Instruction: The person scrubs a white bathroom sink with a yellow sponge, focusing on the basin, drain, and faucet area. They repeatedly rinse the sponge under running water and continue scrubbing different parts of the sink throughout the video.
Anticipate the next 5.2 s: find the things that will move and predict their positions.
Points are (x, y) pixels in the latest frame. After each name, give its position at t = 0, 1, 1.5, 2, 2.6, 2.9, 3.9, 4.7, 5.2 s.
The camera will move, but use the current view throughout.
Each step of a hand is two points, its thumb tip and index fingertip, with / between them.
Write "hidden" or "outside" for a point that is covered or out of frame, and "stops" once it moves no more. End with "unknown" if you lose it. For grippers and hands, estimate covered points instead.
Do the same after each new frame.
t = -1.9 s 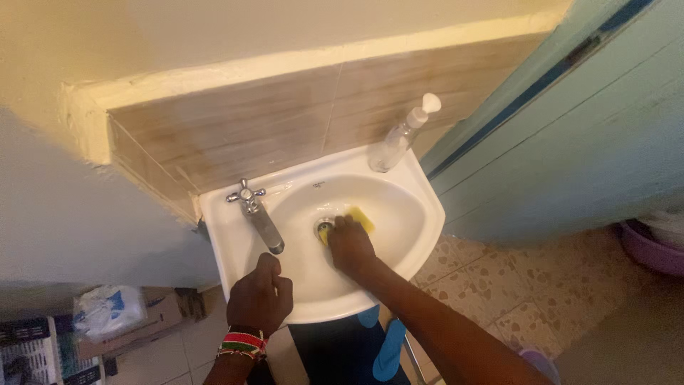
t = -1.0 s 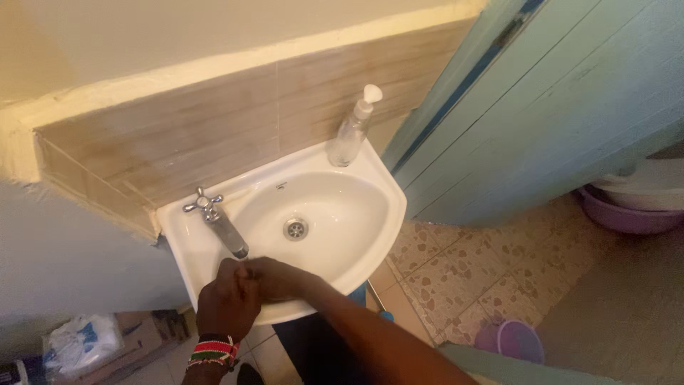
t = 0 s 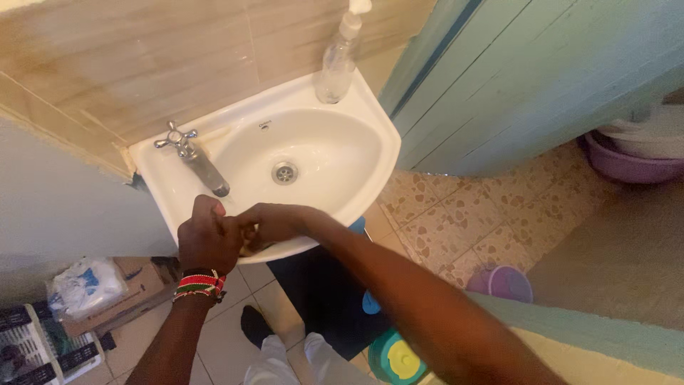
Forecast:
yellow sponge with green scouring side: (248, 237) (290, 206) (259, 164) (237, 218) (225, 151) (210, 181) (180, 175) (213, 160) (228, 153)
left hand: (224, 215)/(217, 210) (224, 213)/(218, 207) (226, 213)/(221, 209) (227, 212)/(220, 209) (230, 216)/(224, 210) (228, 214)/(222, 209) (168, 191)/(162, 197) (209, 193)/(209, 201) (211, 206)/(216, 199)
right hand: (254, 253)/(245, 243) (288, 225)/(298, 210) (251, 183)/(247, 162) (214, 209)/(214, 199) (222, 161)/(230, 160) (208, 191)/(216, 180) (174, 212)/(172, 178) (213, 215)/(214, 198) (228, 151)/(238, 151)

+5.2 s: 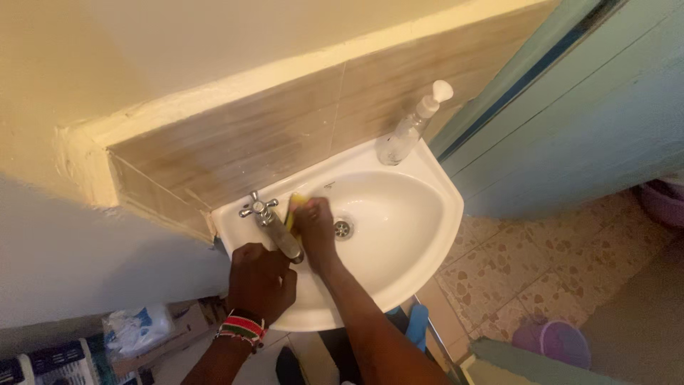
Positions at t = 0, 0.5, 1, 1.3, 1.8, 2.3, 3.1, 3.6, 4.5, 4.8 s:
yellow sponge with green scouring side: (296, 210) (312, 197) (279, 221) (294, 215) (301, 215) (292, 212) (301, 204) (298, 209) (323, 183) (319, 179)
right hand: (296, 208)/(305, 207) (319, 183)/(325, 189) (274, 238)/(283, 228) (295, 212)/(300, 215) (318, 191)/(320, 198) (291, 217)/(300, 218) (309, 190)/(316, 196) (302, 199)/(310, 205) (333, 169)/(340, 180) (306, 184)/(318, 181)

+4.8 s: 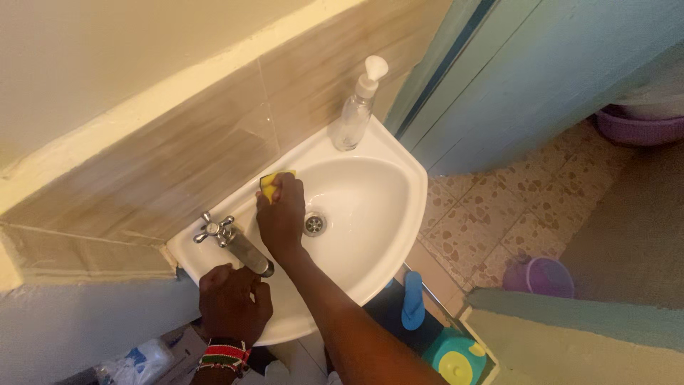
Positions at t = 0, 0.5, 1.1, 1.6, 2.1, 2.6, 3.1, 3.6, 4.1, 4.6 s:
yellow sponge with green scouring side: (273, 186) (244, 209) (242, 214) hidden hidden hidden (339, 211) (341, 218) (297, 214) (316, 272)
right hand: (260, 194)/(271, 189) (238, 203)/(242, 203) (245, 221)/(253, 219) (247, 270)/(249, 256) (250, 268)/(250, 255) (251, 263)/(254, 251) (329, 229)/(326, 213) (328, 245)/(329, 235) (277, 238)/(284, 219) (305, 294)/(312, 275)

